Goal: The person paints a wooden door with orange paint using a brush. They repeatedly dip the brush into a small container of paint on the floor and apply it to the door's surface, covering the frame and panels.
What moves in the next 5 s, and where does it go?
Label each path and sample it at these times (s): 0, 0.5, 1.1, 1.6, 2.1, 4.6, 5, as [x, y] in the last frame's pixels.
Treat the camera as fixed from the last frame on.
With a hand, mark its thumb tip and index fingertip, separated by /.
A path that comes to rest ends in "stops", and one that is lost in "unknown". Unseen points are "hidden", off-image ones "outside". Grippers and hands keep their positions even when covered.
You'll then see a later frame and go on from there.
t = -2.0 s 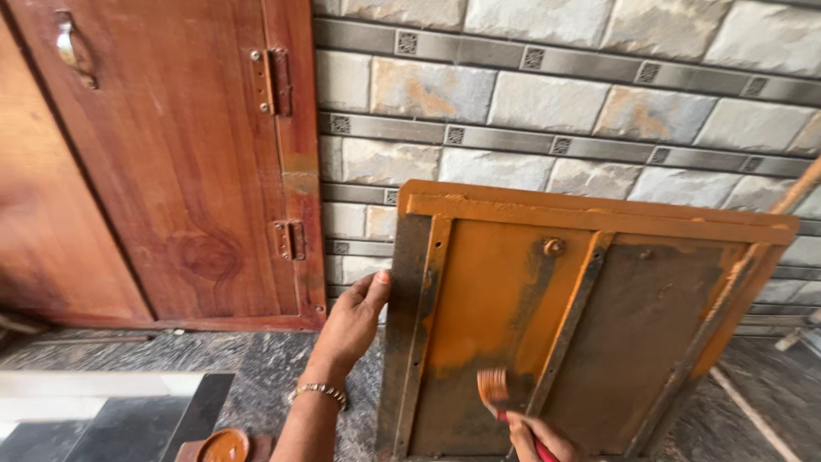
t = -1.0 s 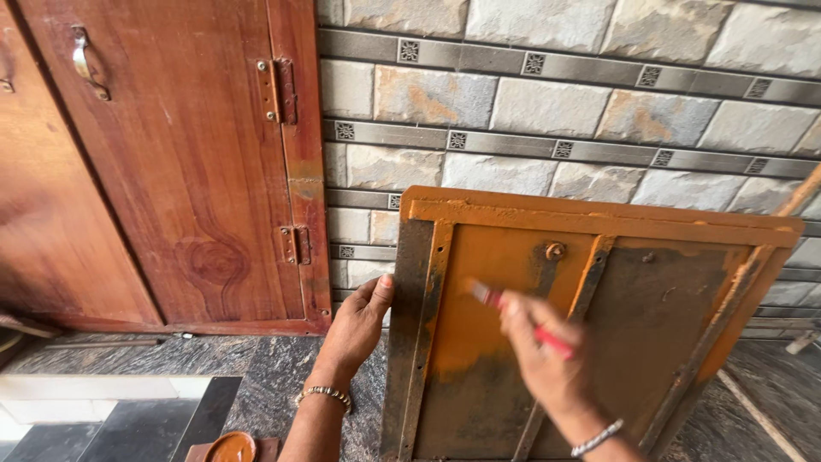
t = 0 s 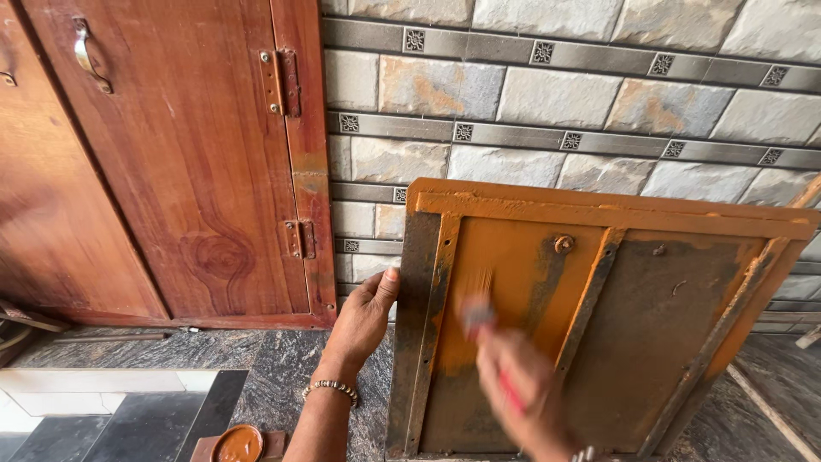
red-handled paintbrush: [484, 334] [563, 284] [566, 329] [789, 436] [785, 453] outside outside
left hand: [395, 272]/[392, 275] [394, 272]/[390, 273] [393, 275]/[389, 276] [384, 283]/[376, 280] [376, 280]/[364, 274] unknown
right hand: [486, 357]/[488, 338] [579, 306]/[575, 293] [580, 339]/[569, 332] outside outside/[818, 457] outside outside

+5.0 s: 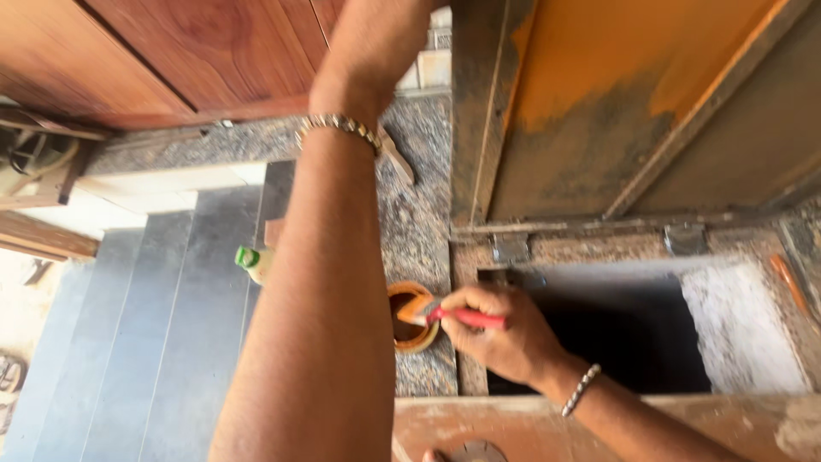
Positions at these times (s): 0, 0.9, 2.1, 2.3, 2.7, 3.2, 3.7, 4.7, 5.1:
red-handled paintbrush: [443, 313] [428, 315] hidden hidden outside outside outside [764, 20] [670, 130]
right hand: [444, 321]/[445, 315] [427, 320]/[428, 314] unknown

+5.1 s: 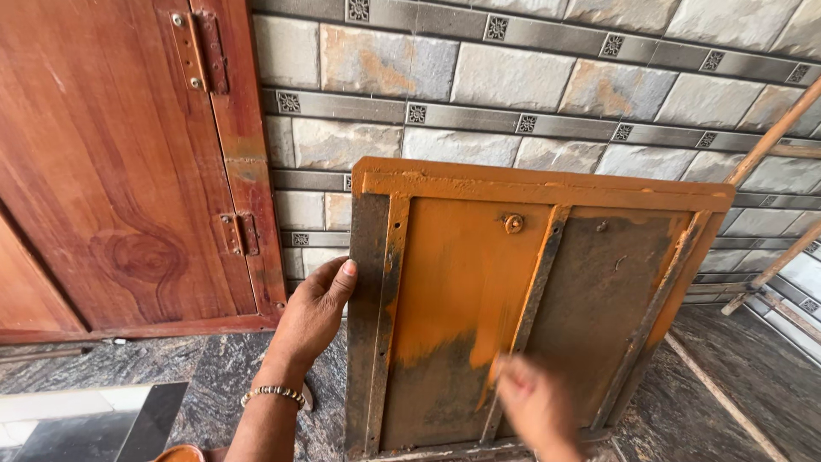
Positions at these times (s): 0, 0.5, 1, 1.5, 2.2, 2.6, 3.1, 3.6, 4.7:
red-handled paintbrush: [503, 372] [505, 348] [524, 310] [516, 353] [500, 396] [502, 327] [485, 331] [461, 438] [458, 292]
right hand: [503, 377]/[502, 373] [493, 378]/[495, 356] [500, 346]/[510, 337] [513, 366]/[515, 339] [501, 402]/[497, 390] [505, 355]/[504, 333] [498, 338]/[483, 342] [461, 429]/[455, 421] [476, 316]/[467, 304]

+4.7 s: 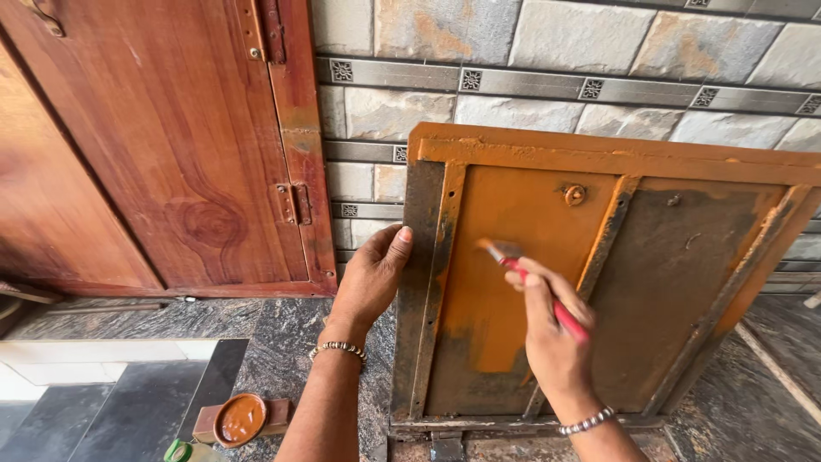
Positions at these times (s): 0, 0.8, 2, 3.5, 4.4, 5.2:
red-handled paintbrush: [511, 264] [494, 278] [492, 383] [463, 434] outside outside
left hand: [407, 232]/[403, 228] [408, 232]/[402, 229] [404, 234]/[397, 229] [389, 224]/[398, 233] [383, 232]/[403, 229] [385, 235]/[395, 230]
right hand: [529, 289]/[520, 276] [505, 314]/[497, 295] [497, 374]/[488, 364] [474, 441]/[469, 422] outside outside

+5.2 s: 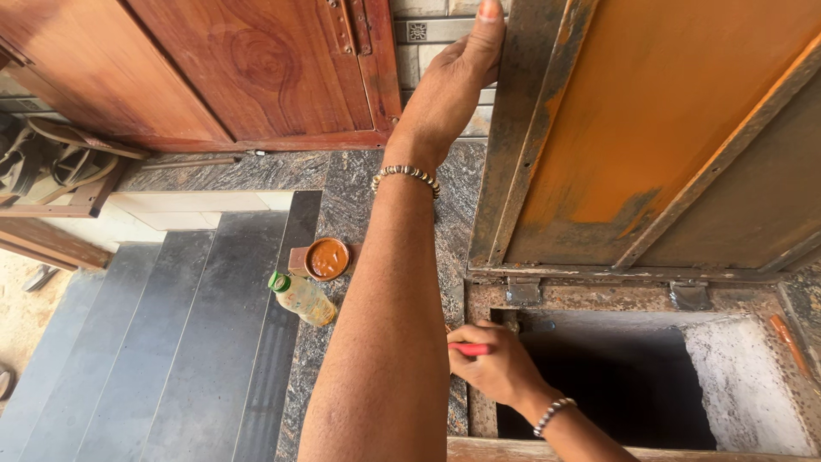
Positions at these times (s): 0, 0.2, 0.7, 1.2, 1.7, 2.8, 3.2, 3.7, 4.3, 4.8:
red-handled paintbrush: [459, 348] [466, 349] [490, 354] [552, 275] [631, 175] [601, 69] [542, 239] [536, 238] [534, 216] [560, 172]
right hand: [450, 355]/[453, 353] [469, 353]/[465, 348] [499, 358]/[495, 350] [498, 325]/[494, 319] [652, 208]/[660, 176] [599, 139]/[607, 92] [549, 253]/[548, 232] [535, 240]/[537, 227] [533, 212]/[536, 199] [554, 212]/[566, 177]

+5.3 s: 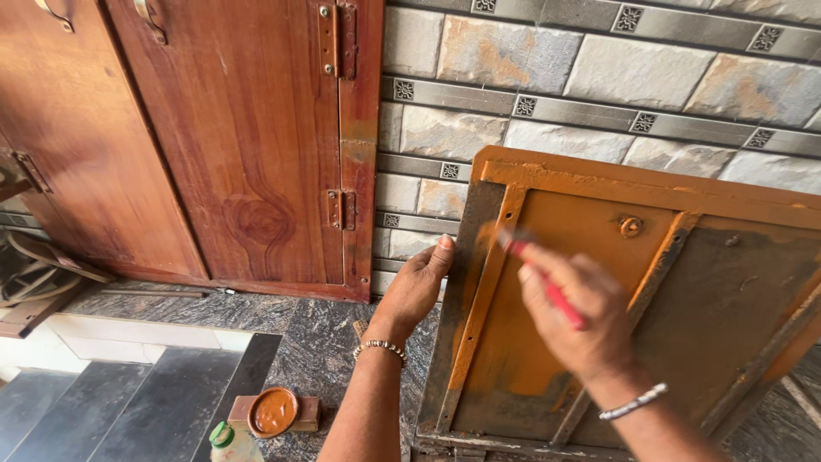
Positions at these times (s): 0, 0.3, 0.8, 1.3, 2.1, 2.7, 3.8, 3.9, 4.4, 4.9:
red-handled paintbrush: [521, 249] [511, 322] [498, 267] [472, 310] [487, 264] [558, 258] outside outside outside outside
left hand: [447, 240]/[444, 249] [447, 240]/[443, 249] [443, 236]/[451, 248] [428, 230]/[459, 247] [429, 231]/[457, 247] [430, 236]/[451, 250] [428, 277]/[428, 274] [425, 280]/[425, 278] [430, 290]/[425, 294] [449, 288]/[447, 282]
right hand: [523, 281]/[527, 262] [505, 349]/[510, 326] [502, 297]/[506, 282] [465, 343]/[465, 336] [472, 281]/[484, 279] [556, 294]/[556, 281] outside outside outside outside

